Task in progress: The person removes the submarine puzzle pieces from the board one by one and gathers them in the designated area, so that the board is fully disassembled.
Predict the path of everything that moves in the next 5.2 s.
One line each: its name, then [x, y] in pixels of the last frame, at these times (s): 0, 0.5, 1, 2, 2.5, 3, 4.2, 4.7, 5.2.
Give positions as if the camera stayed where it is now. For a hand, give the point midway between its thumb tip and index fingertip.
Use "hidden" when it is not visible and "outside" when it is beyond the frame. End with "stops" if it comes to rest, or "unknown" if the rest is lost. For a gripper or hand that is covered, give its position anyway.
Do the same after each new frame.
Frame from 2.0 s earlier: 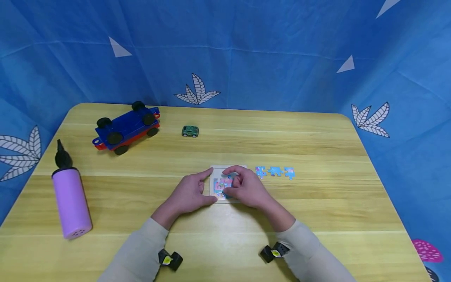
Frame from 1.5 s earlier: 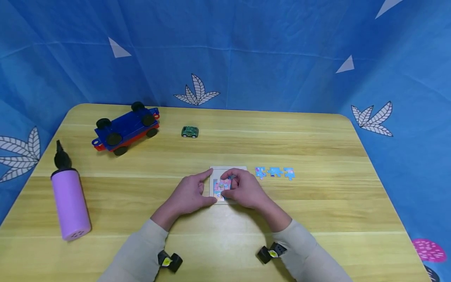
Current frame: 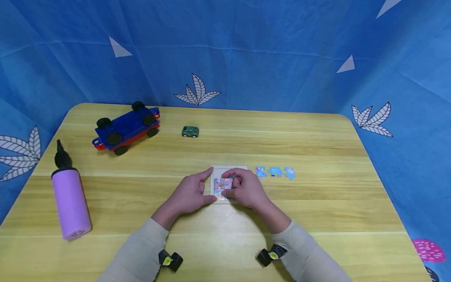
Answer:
pink and blue puzzle piece: [220, 184] [220, 185] [220, 185] [247, 187] [261, 186] [264, 186] stops
right hand: [223, 186] [223, 187] [223, 188] [250, 190] [262, 187] [266, 188] [266, 186] [258, 185] [236, 186]

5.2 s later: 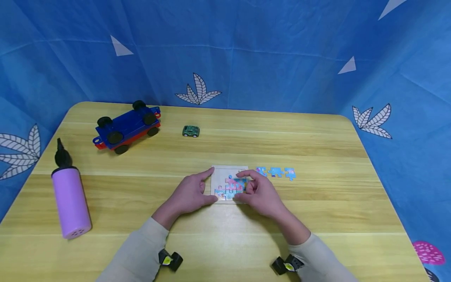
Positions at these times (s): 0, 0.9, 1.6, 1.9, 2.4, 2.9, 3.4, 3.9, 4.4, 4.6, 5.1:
pink puzzle piece with tabs: [230, 185] [231, 185] [230, 185] [230, 185] [230, 186] [231, 185] [240, 188] [259, 189] [273, 187] [276, 186] [278, 187]
right hand: [237, 186] [232, 186] [231, 187] [230, 187] [230, 188] [230, 188] [243, 191] [260, 192] [273, 190] [276, 189] [279, 189]

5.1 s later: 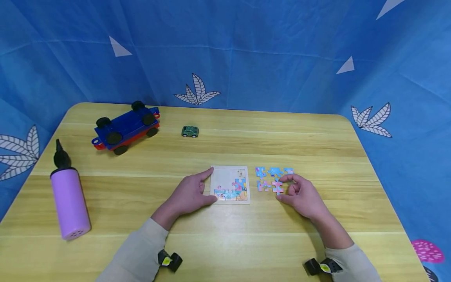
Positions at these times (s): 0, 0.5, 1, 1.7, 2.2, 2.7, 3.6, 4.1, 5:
right hand: [278, 189] [278, 189] [279, 188] [252, 188] [237, 187] [238, 188] [239, 188] [239, 187] [239, 191]

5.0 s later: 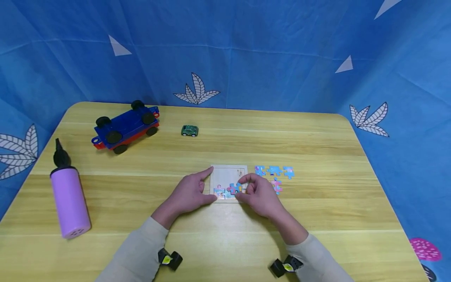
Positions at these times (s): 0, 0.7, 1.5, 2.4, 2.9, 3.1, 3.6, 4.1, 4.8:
blue puzzle piece with pink and yellow: [235, 189] [247, 198] [278, 200] [291, 188] stops
right hand: [239, 189] [251, 200] [280, 201] [293, 188] stops

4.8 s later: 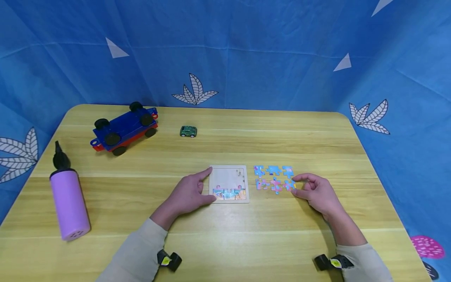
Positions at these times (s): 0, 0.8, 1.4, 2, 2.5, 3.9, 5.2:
right hand: [292, 185] [291, 185] [273, 186] [251, 187] [234, 185] [224, 189] [222, 191]

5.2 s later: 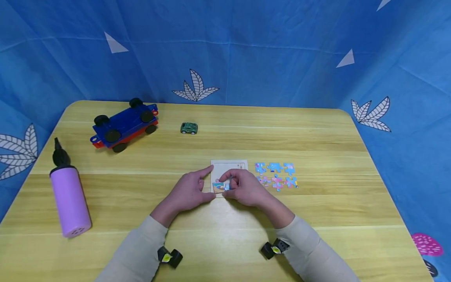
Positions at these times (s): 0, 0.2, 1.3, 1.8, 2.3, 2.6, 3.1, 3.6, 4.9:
orange and blue corner puzzle piece: [219, 187] [219, 187] [235, 196] [252, 199] [263, 200] [263, 200] [262, 198] [262, 198] hidden
right hand: [223, 189] [222, 188] [238, 196] [255, 200] [266, 201] [267, 200] [266, 199] [259, 191] [236, 189]

